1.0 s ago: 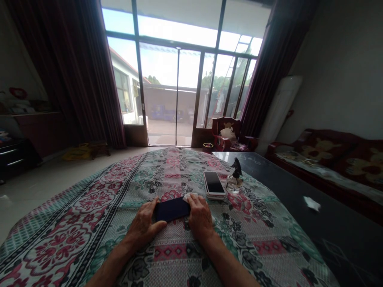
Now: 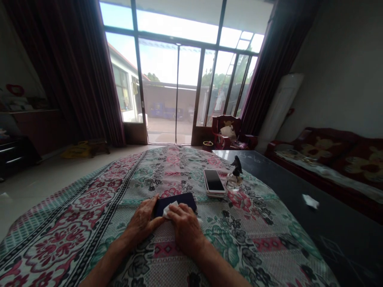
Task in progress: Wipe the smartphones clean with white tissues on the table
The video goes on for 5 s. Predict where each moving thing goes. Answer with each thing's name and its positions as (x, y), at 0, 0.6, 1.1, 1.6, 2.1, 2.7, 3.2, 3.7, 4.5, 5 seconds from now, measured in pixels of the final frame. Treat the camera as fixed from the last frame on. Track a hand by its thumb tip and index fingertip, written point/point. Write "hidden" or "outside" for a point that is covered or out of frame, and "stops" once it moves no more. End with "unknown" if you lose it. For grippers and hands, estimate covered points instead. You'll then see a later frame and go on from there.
dark blue smartphone: (175, 205) (171, 208) (172, 207) (168, 208) (170, 207) (171, 204) (172, 204) (172, 201) (172, 203) (172, 198)
crumpled white tissue: (169, 210) (171, 198) (179, 196) (186, 201) (179, 200) (168, 207) (166, 185) (168, 211) (166, 189) (168, 207)
left hand: (161, 216)/(159, 196) (156, 218)/(158, 194) (156, 218)/(157, 194) (148, 204)/(148, 193) (163, 221)/(158, 196) (163, 225)/(162, 199) (165, 220)/(163, 198) (164, 221)/(164, 200) (165, 218)/(163, 196) (165, 217)/(164, 198)
right hand: (173, 220)/(165, 213) (174, 209)/(170, 198) (184, 201)/(177, 196) (191, 197)/(186, 200) (187, 199)/(180, 199) (172, 208)/(168, 213) (168, 186)/(165, 190) (173, 214)/(168, 219) (170, 191)/(166, 194) (173, 209)/(168, 212)

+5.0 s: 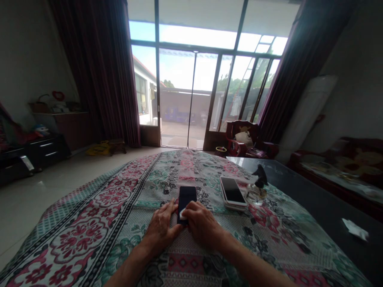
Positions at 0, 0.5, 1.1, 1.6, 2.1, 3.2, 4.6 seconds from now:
dark blue smartphone: (187, 204) (188, 205) (188, 204) (189, 206) (189, 206) (189, 206) (193, 213)
crumpled white tissue: (183, 214) (188, 186) (190, 219) (185, 188) (184, 199) (183, 195) (189, 191)
left hand: (180, 224)/(178, 204) (179, 221)/(178, 202) (180, 223)/(180, 207) (181, 222)/(181, 207) (181, 221)/(182, 207) (181, 221)/(181, 208) (183, 224)/(185, 221)
right hand: (188, 217)/(182, 220) (190, 187)/(187, 189) (197, 222)/(189, 224) (189, 188)/(186, 191) (189, 203)/(184, 206) (187, 198)/(184, 201) (195, 191)/(190, 190)

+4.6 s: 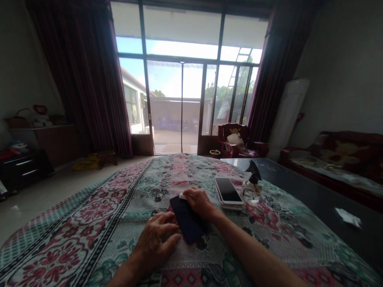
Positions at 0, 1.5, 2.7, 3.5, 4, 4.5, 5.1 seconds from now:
dark blue smartphone: (188, 218) (186, 225) (181, 227) (187, 225) (183, 227) stops
crumpled white tissue: (183, 195) (203, 215) (186, 215) (163, 225) (201, 215) (187, 216) (175, 226)
left hand: (177, 232)/(180, 228) (176, 234)/(168, 206) (163, 241)/(167, 208) stops
right hand: (189, 194)/(184, 195) (209, 219)/(202, 221) (191, 218)/(185, 221) (164, 231)/(162, 227) (206, 220)/(198, 219) (188, 231)/(184, 215) (176, 236)/(173, 234)

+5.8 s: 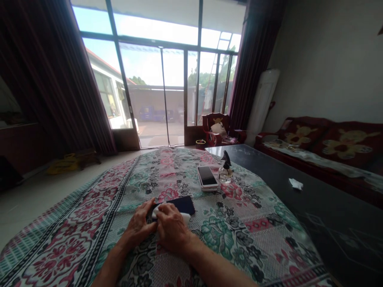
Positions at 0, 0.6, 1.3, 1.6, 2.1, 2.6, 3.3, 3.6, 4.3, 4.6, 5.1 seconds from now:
crumpled white tissue: (156, 211) (167, 200) (182, 195) (167, 202) (165, 205) (183, 192) (166, 201) (182, 190) (156, 211) (182, 191) (160, 203)
right hand: (160, 222)/(155, 217) (168, 211)/(165, 201) (188, 200)/(181, 200) (173, 210)/(164, 205) (171, 211)/(164, 210) (188, 198)/(181, 195) (171, 210)/(165, 205) (186, 197)/(180, 193) (160, 220)/(155, 217) (186, 199)/(179, 196) (165, 216)/(157, 208)

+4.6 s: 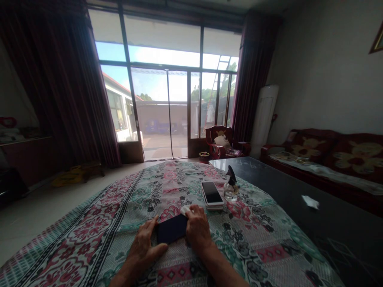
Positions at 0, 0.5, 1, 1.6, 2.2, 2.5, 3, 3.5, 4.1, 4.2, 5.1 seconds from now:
crumpled white tissue: (185, 210) (161, 224) (172, 214) (175, 215) (190, 209) (189, 210) (187, 209) (187, 210) (173, 227) (175, 227) (177, 223)
left hand: (161, 243)/(158, 217) (153, 246)/(158, 218) (158, 245)/(158, 217) (159, 245)/(159, 216) (156, 240)/(158, 217) (161, 238)/(160, 216) (162, 237)/(160, 216) (162, 238)/(161, 218) (162, 238)/(160, 217) (162, 238)/(160, 217) (161, 235)/(158, 216)
right hand: (189, 218)/(181, 215) (166, 239)/(158, 229) (179, 227)/(170, 224) (180, 225)/(172, 219) (192, 216)/(185, 213) (193, 215)/(185, 213) (194, 217)/(185, 212) (194, 221)/(187, 218) (179, 242)/(174, 238) (181, 238)/(177, 236) (183, 230)/(178, 229)

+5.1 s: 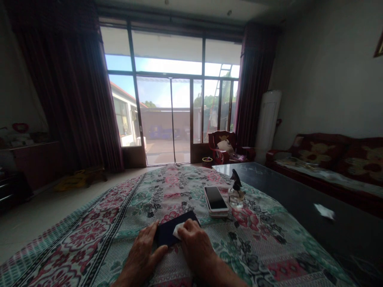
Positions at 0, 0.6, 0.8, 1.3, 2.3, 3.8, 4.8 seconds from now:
crumpled white tissue: (178, 230) (191, 220) (197, 218) (186, 223) (190, 219) (180, 218) (184, 211)
left hand: (161, 244)/(159, 223) (162, 243)/(158, 223) (161, 244)/(158, 223) (155, 249)/(157, 222) (158, 249)/(159, 222) stops
right hand: (185, 239)/(179, 237) (198, 223)/(194, 225) (203, 221)/(199, 223) (193, 228)/(188, 229) (195, 222)/(191, 225) (188, 226)/(180, 224) (190, 222)/(183, 223)

